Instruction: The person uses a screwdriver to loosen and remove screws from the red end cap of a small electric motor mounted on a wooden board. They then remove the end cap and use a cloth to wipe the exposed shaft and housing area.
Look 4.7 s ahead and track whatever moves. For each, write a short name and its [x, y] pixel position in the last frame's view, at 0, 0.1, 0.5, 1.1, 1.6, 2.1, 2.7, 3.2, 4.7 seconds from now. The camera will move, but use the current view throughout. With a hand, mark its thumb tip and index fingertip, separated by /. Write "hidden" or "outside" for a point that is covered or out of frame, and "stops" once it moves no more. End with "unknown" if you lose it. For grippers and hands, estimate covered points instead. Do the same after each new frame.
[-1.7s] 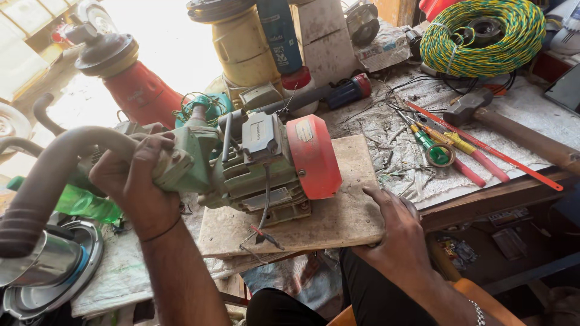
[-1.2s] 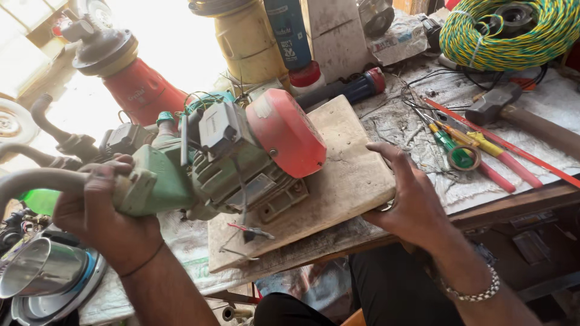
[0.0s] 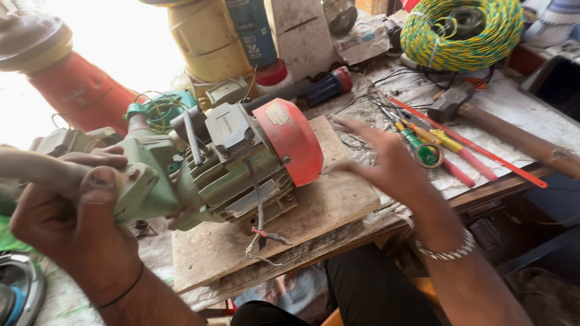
green electric pump motor: [217, 177] [219, 175] [222, 178] [218, 179] [218, 179] [222, 178] [218, 178] [219, 180] [187, 176]
red motor end cap: [290, 140] [291, 141] [292, 142] [295, 140] [295, 139] [296, 139] [298, 138] [303, 142] [292, 128]
small yellow-orange screwdriver: [420, 132] [420, 132] [420, 132] [420, 128] [341, 197] [331, 158] hidden hidden [284, 170]
left hand: [107, 174]/[106, 170] [109, 175]/[107, 170] [114, 173]/[107, 169] [120, 171]/[114, 167] [125, 172]/[122, 171] [131, 173]/[125, 171] [119, 171]/[111, 162] [124, 173]/[120, 170] [292, 170]/[299, 160]
right hand: [339, 169]/[345, 116] [383, 150]/[393, 120] [420, 148]/[429, 132] [417, 131]/[429, 124] [360, 189]/[379, 176] [323, 181]/[331, 121] [305, 177]/[292, 127] [324, 169]/[310, 123] [310, 178]/[314, 146]

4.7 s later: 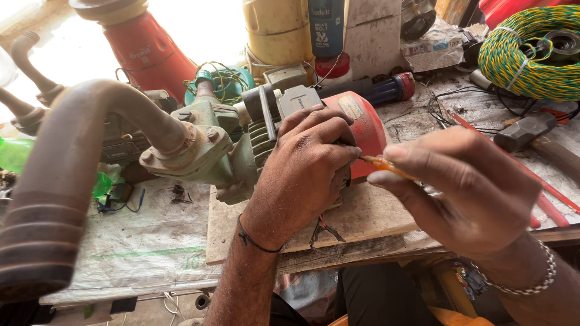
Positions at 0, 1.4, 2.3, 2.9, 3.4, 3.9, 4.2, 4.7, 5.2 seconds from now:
small yellow-orange screwdriver: [388, 166] [404, 167] [388, 178] [387, 181] [398, 190] [395, 168] [378, 165] [363, 176] [395, 156]
left hand: [349, 169]/[359, 159] [352, 158]/[377, 116] [350, 160]/[374, 120] [349, 166]/[373, 122] [350, 168]/[370, 125] [352, 162]/[366, 120] [348, 164]/[364, 117] stops
right hand: [376, 181]/[397, 148] [382, 173]/[408, 159] [372, 183]/[398, 181] [370, 186]/[395, 197] [374, 187]/[401, 192] [382, 166]/[381, 150] [365, 162]/[359, 149] [365, 171]/[354, 145] [380, 156]/[382, 138]

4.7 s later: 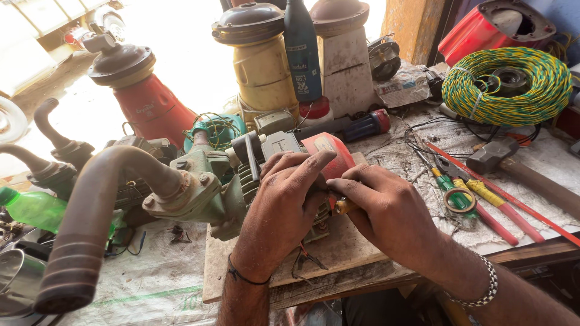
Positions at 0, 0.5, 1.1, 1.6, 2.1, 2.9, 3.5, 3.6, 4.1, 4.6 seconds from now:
small yellow-orange screwdriver: [343, 206] [370, 186] [410, 166] [356, 80] [301, 76] [297, 84] [296, 87] [294, 87] [278, 90] [284, 89]
left hand: [323, 194]/[331, 152] [325, 197]/[332, 152] [319, 164]/[312, 115] [316, 134]/[312, 131] [306, 137]/[294, 121] [299, 131]/[277, 105] [301, 131]/[274, 103] [300, 132]/[274, 103] [303, 131]/[278, 89] [307, 134]/[290, 86]
right hand: [345, 201]/[332, 179] [357, 186]/[356, 170] [424, 172]/[410, 164] [351, 98]/[352, 58] [293, 90]/[290, 63] [289, 95]/[286, 73] [289, 96]/[288, 75] [288, 95]/[287, 75] [279, 102]/[268, 81] [281, 104]/[272, 81]

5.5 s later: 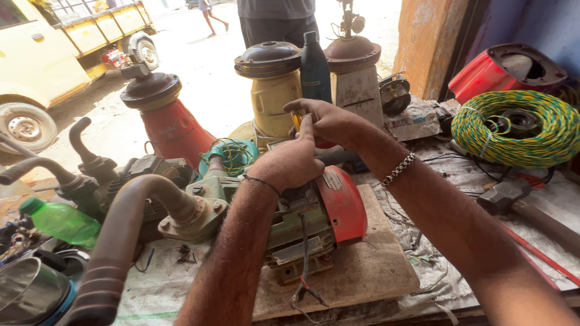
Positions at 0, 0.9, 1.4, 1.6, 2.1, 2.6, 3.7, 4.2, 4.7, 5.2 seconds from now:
small yellow-orange screwdriver: [298, 120] [300, 120] [312, 107] hidden hidden hidden [313, 144] [365, 144] [407, 179] [402, 173]
left hand: [315, 167]/[298, 115] [313, 162]/[301, 114] [309, 161]/[296, 114] [310, 158]/[290, 114] [305, 152]/[283, 110] [307, 149]/[283, 110] [306, 152]/[285, 112] [308, 153]/[289, 112] [309, 156]/[296, 114] [310, 160]/[302, 124]
right hand: [294, 128]/[287, 111] [295, 133]/[288, 109] [303, 114]/[298, 101] [303, 148]/[299, 148] [306, 168]/[295, 169] [305, 169]/[298, 173] [306, 169]/[294, 170] [360, 167]/[355, 164] [411, 202]/[402, 186] [396, 193]/[394, 180]

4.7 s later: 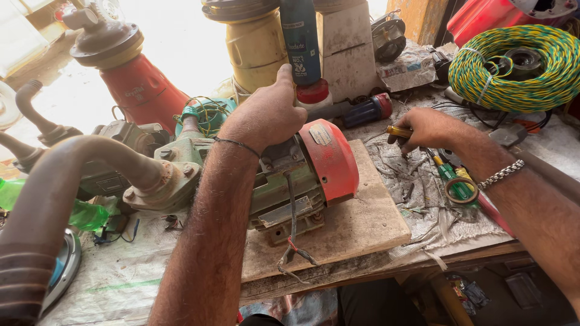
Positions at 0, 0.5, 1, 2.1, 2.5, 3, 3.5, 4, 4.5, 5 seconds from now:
red motor end cap: [332, 159] [332, 159] [332, 161] [338, 165] [351, 166] [358, 166] [352, 166] [354, 168] [352, 161] [341, 164]
small yellow-orange screwdriver: [399, 132] [394, 127] [352, 149] [359, 151] [364, 154] [370, 157] [377, 160] [380, 171] [385, 171] [379, 185]
left hand: [294, 112]/[277, 63] [296, 116]/[285, 75] [307, 126]/[288, 73] [339, 127]/[303, 82] [342, 135]/[307, 86] [344, 137]/[309, 89] [337, 144]/[314, 92] [333, 185]/[324, 101] [340, 190]/[327, 116] [340, 175]/[335, 116]
right hand: [403, 156]/[394, 140] [388, 147]/[385, 134] [349, 201]/[318, 115] [351, 191]/[323, 121] [360, 198]/[337, 120] [368, 200]/[339, 124] [356, 202]/[347, 124] [358, 209]/[348, 127] [357, 213]/[350, 132] [347, 198]/[360, 162]

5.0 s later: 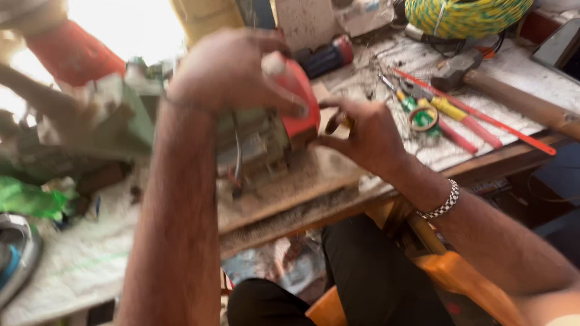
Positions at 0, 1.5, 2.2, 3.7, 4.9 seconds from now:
red motor end cap: [297, 100] [289, 96] [285, 96] [273, 94] [294, 89]
small yellow-orange screwdriver: [341, 120] [312, 147] [310, 148] [305, 147] hidden
left hand: [298, 112]/[287, 52] [283, 111]/[250, 69] [281, 108]/[243, 68] [266, 111]/[229, 59] unknown
right hand: [311, 140]/[319, 99] [305, 151]/[316, 146] [305, 154]/[313, 151] [301, 153]/[308, 148] [303, 121]/[271, 84]

